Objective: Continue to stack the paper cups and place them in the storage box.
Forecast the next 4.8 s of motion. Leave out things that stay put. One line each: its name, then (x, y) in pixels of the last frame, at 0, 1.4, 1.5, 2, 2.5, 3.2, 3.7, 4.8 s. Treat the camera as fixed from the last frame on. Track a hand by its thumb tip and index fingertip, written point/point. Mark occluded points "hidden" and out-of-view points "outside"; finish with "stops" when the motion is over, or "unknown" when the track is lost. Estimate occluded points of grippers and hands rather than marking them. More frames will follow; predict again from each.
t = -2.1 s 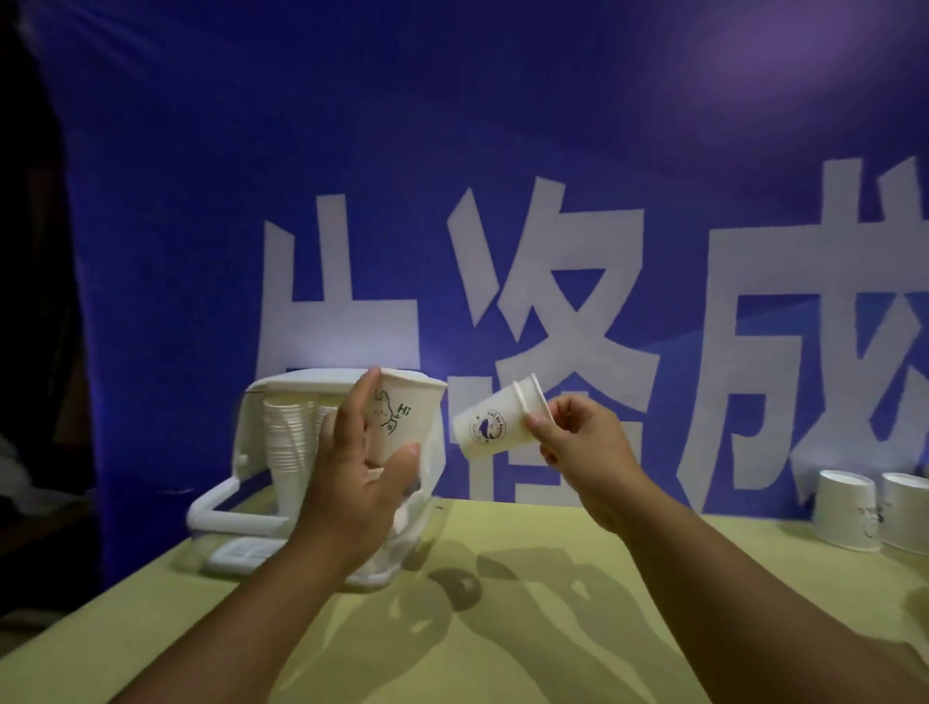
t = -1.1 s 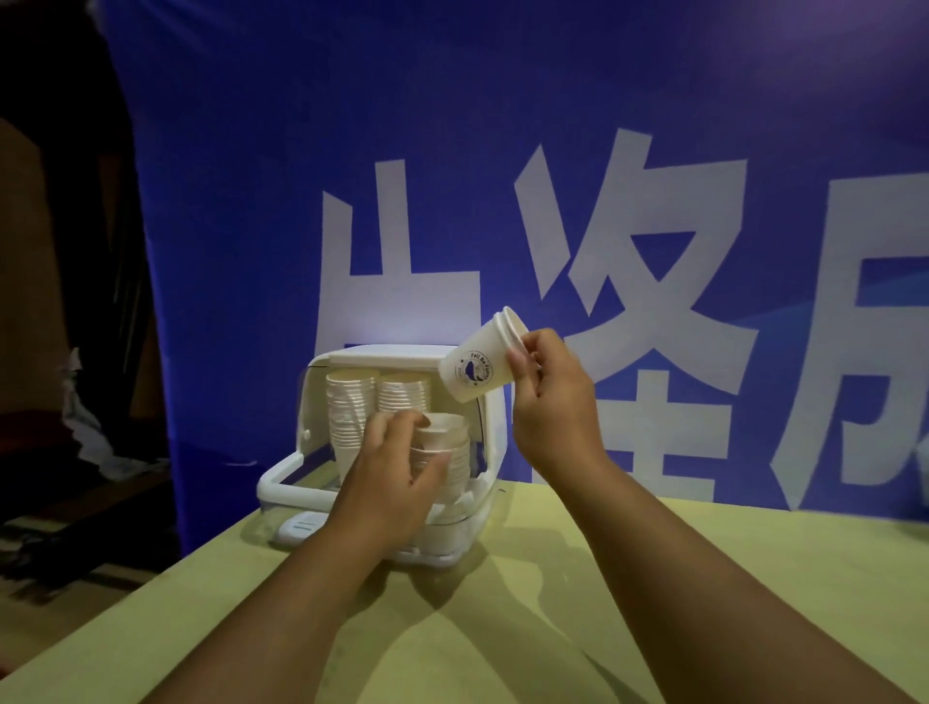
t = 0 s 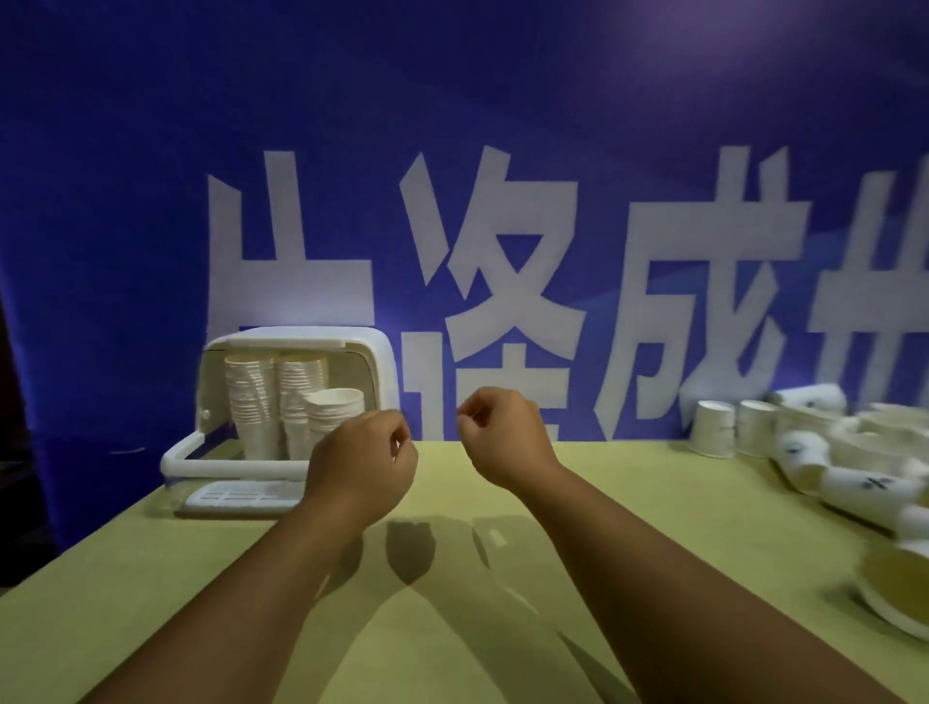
white paper cup with smiley print: (897, 586) (810, 534) (751, 507) (469, 425) (318, 360) (338, 418) hidden hidden
white paper cup with black lettering: (868, 494) (894, 498) (829, 476) (549, 417) (428, 344) (351, 369) (337, 404) hidden
left hand: (410, 435)/(406, 443) (763, 538)/(745, 478) (711, 517)/(693, 471) (448, 425)/(440, 423) (301, 383)/(298, 383) (347, 407)/(313, 362) (328, 406)/(314, 375) (724, 497)/(728, 493)
right hand: (460, 414)/(458, 410) (858, 522)/(856, 481) (803, 504)/(802, 466) (560, 438)/(558, 426) (447, 359)/(455, 352) (378, 370)/(369, 355) (356, 418)/(349, 384) (845, 443)/(844, 440)

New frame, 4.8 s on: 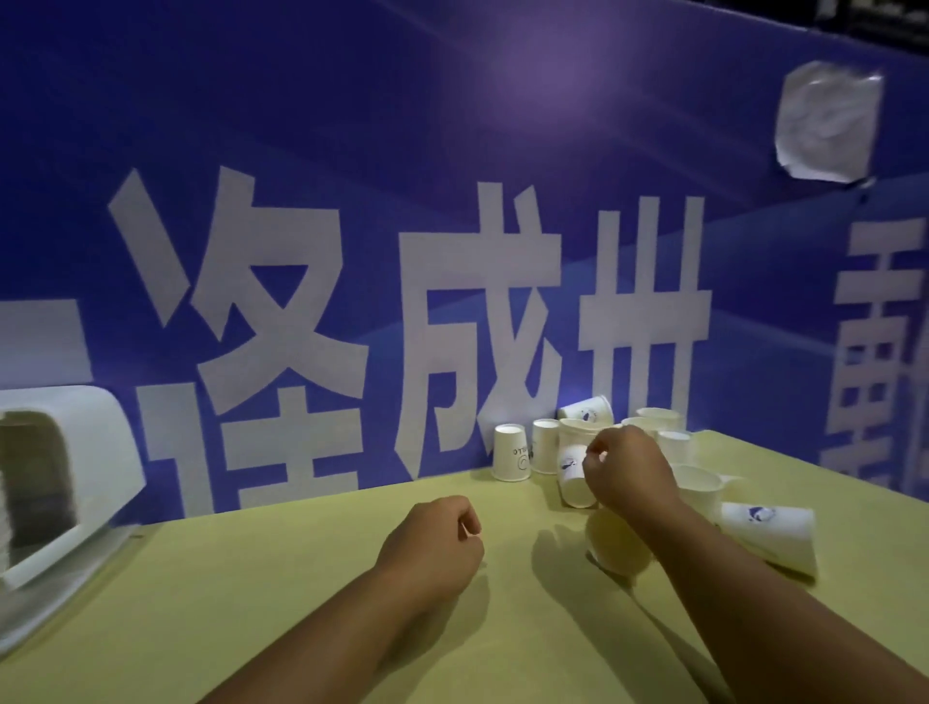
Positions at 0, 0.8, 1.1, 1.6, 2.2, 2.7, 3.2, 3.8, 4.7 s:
white paper cup with blue logo: (576, 476) (573, 470) (524, 470) (510, 472) (320, 477) outside outside hidden hidden
white paper cup with dark round print: hidden (614, 450) (571, 465) (564, 459) (369, 458) (90, 455) (7, 423) outside outside
left hand: (478, 534)/(482, 528) (571, 490)/(577, 471) (540, 488)/(526, 462) (533, 480)/(496, 449) (304, 443)/(303, 441) outside outside outside (368, 497)/(368, 506)
right hand: (584, 456)/(585, 453) (598, 469)/(603, 469) (571, 477)/(570, 482) (561, 469)/(554, 470) (375, 450)/(382, 424) (126, 437)/(130, 430) (55, 411)/(60, 404) outside (447, 462)/(449, 466)

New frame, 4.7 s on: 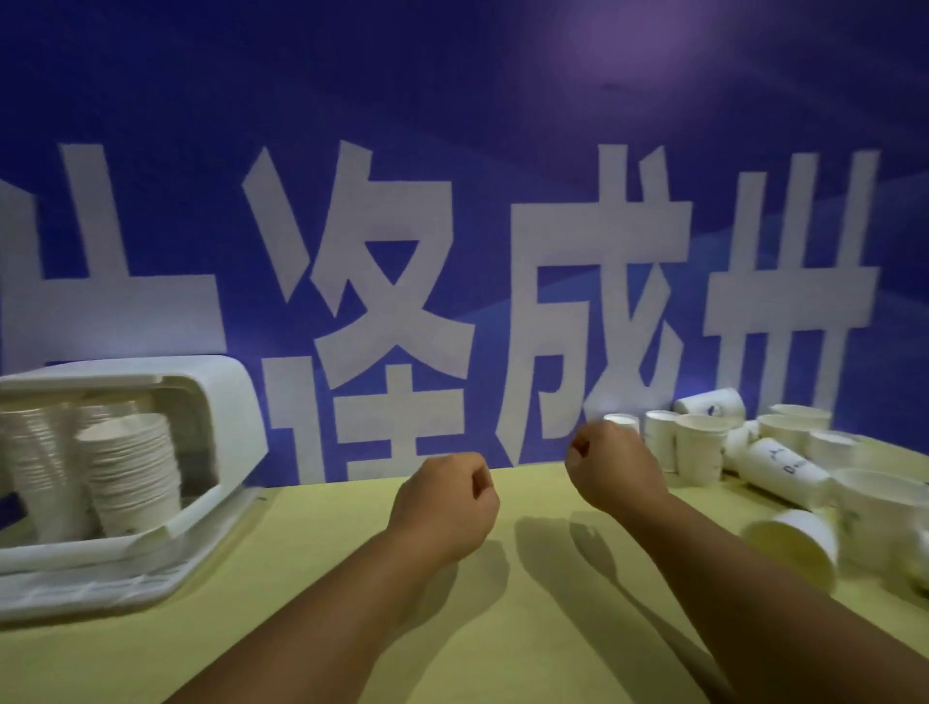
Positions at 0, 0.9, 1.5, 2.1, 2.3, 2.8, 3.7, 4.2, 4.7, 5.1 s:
white paper cup with HELLO smiley: (621, 427) (624, 439) (434, 436) (134, 392) (87, 382) (93, 400) hidden hidden hidden hidden
white paper cup with percent sign: (701, 449) (672, 441) (510, 437) (273, 397) (229, 392) (211, 381) (124, 429) hidden hidden hidden
white paper cup with small dark print: (794, 549) (794, 549) (794, 549) (794, 549) (794, 549) (794, 549) (794, 549) (794, 549) (794, 549) (835, 549)
white paper cup with HI cartoon: (880, 518) (880, 518) (880, 518) (880, 518) (880, 518) (880, 518) (880, 518) (880, 518) (880, 518) (884, 492)
left hand: (489, 482)/(488, 491) (643, 436)/(625, 422) (435, 451)/(411, 418) (153, 418)/(51, 353) (119, 411)/(26, 350) (79, 412)/(71, 405) (170, 466)/(105, 383) (217, 474)/(202, 453) (617, 550)/(602, 552) (866, 613)/(836, 567)
right hand: (567, 451)/(570, 456) (679, 457)/(681, 425) (513, 433)/(519, 415) (286, 385)/(286, 377) (244, 380)/(244, 374) (223, 375)/(231, 363) (154, 425)/(134, 404) (329, 448)/(326, 446) (717, 502)/(717, 486) (886, 513)/(889, 487)

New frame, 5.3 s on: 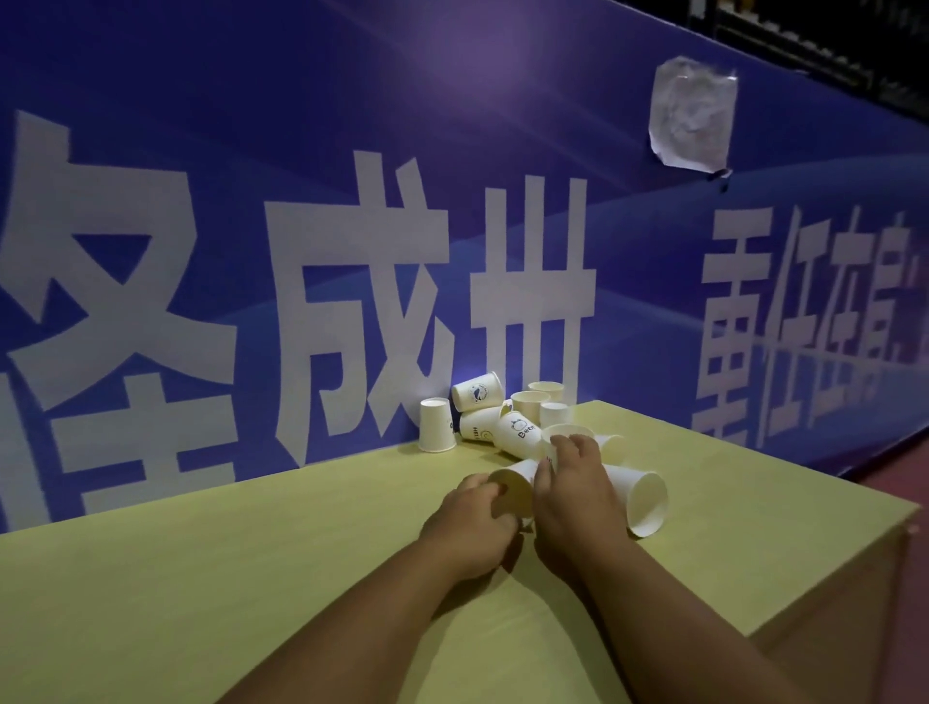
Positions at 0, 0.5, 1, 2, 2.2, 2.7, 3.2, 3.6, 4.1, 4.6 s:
white paper cup with small dark print: (514, 491) (407, 485) (126, 495) outside outside outside outside outside outside outside
white paper cup with HI cartoon: (568, 443) (468, 446) (224, 451) outside outside outside outside outside outside outside
left hand: (519, 510)/(513, 480) (391, 521)/(385, 478) (62, 509)/(70, 500) outside outside outside outside outside outside outside
right hand: (546, 458)/(552, 441) (467, 464)/(466, 452) (228, 469)/(240, 448) outside outside outside outside outside outside outside

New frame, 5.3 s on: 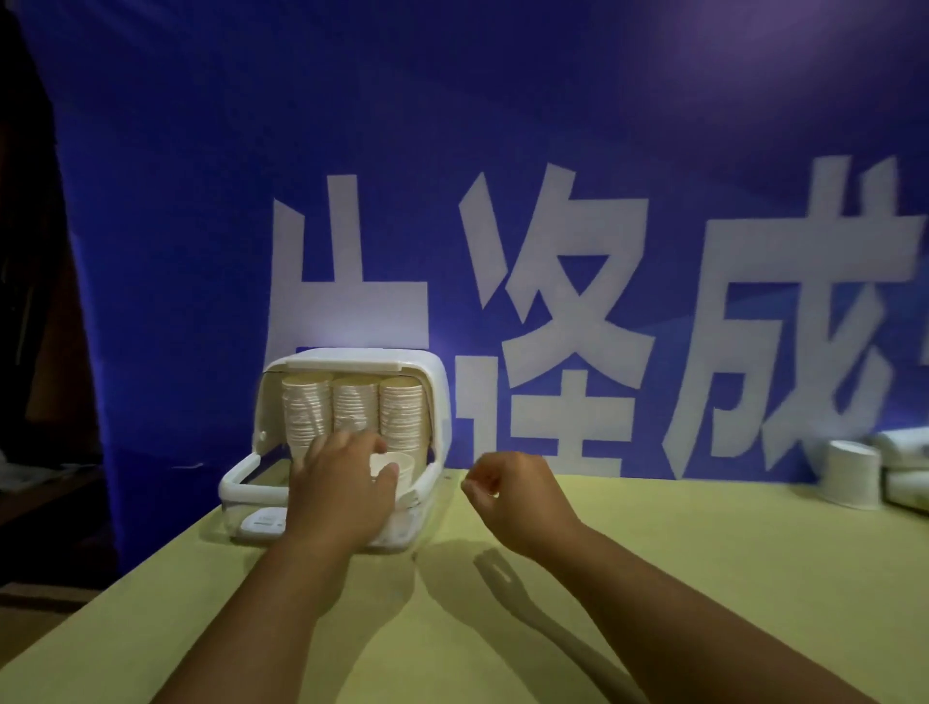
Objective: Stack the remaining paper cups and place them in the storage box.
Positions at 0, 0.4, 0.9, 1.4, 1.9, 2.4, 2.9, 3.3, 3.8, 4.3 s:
white paper cup with small dark print: (389, 483) (409, 518) hidden hidden hidden hidden hidden hidden hidden hidden
white paper cup with HI cartoon: (389, 467) (408, 492) hidden hidden hidden hidden hidden hidden hidden hidden
white paper cup with percent sign: hidden outside outside outside outside (811, 495) (525, 435) (400, 400) (386, 459) hidden
white paper cup with blue whale logo: hidden outside outside outside outside outside (653, 385) (499, 349) (424, 392) (403, 441)
left hand: (393, 460)/(390, 450) (699, 545)/(685, 558) outside outside outside (889, 531)/(834, 486) (553, 454)/(525, 448) (410, 423)/(396, 434) (396, 460)/(387, 459) (417, 471)/(358, 392)
right hand: (457, 482)/(461, 477) (749, 537)/(745, 541) outside outside outside outside (643, 400)/(632, 407) (516, 363)/(508, 365) (436, 396)/(435, 386) (421, 458)/(411, 437)

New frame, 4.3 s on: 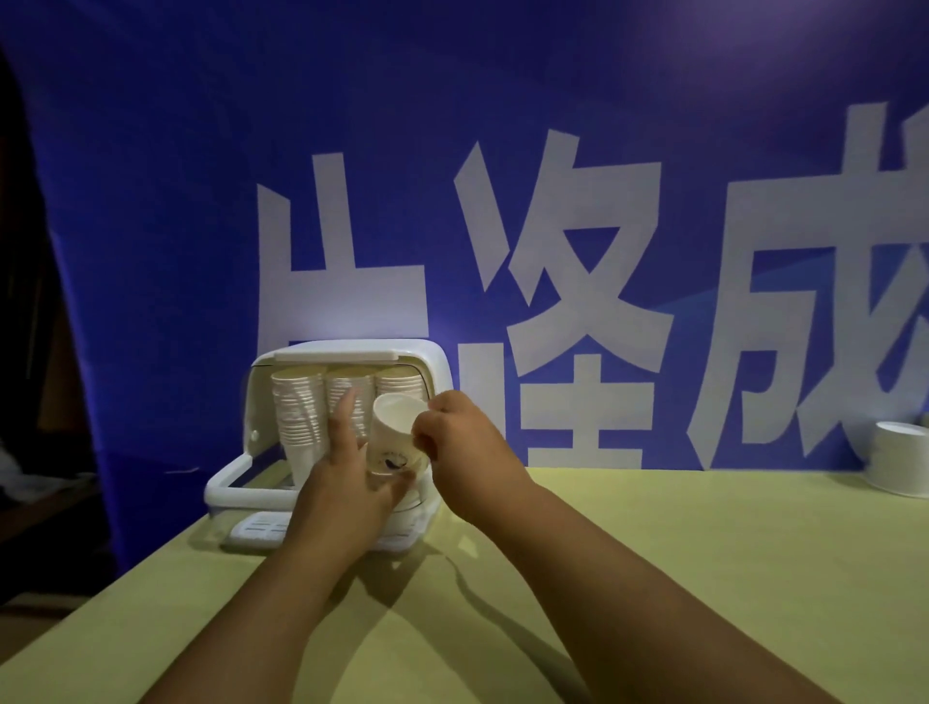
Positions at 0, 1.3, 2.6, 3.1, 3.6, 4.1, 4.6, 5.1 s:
white paper cup with blue whale logo: (396, 433) (417, 465) hidden hidden hidden hidden hidden hidden
white paper cup with percent sign: (900, 457) (900, 457) (908, 464) (882, 459) (626, 429) (430, 412) (367, 413) (384, 428)
white paper cup with Dream cartoon: outside outside outside outside (731, 427) (515, 389) (456, 374) (451, 370)
left hand: (416, 467)/(348, 382) (850, 574)/(846, 558) outside/(907, 447) (925, 488)/(885, 435) (668, 462)/(614, 416) (456, 438)/(395, 370) (396, 429)/(352, 406) (391, 432)/(377, 429)
right hand: (420, 452)/(409, 430) outside outside outside (707, 455)/(727, 417) (493, 389)/(523, 385) (425, 389)/(488, 348) (422, 384)/(486, 342)

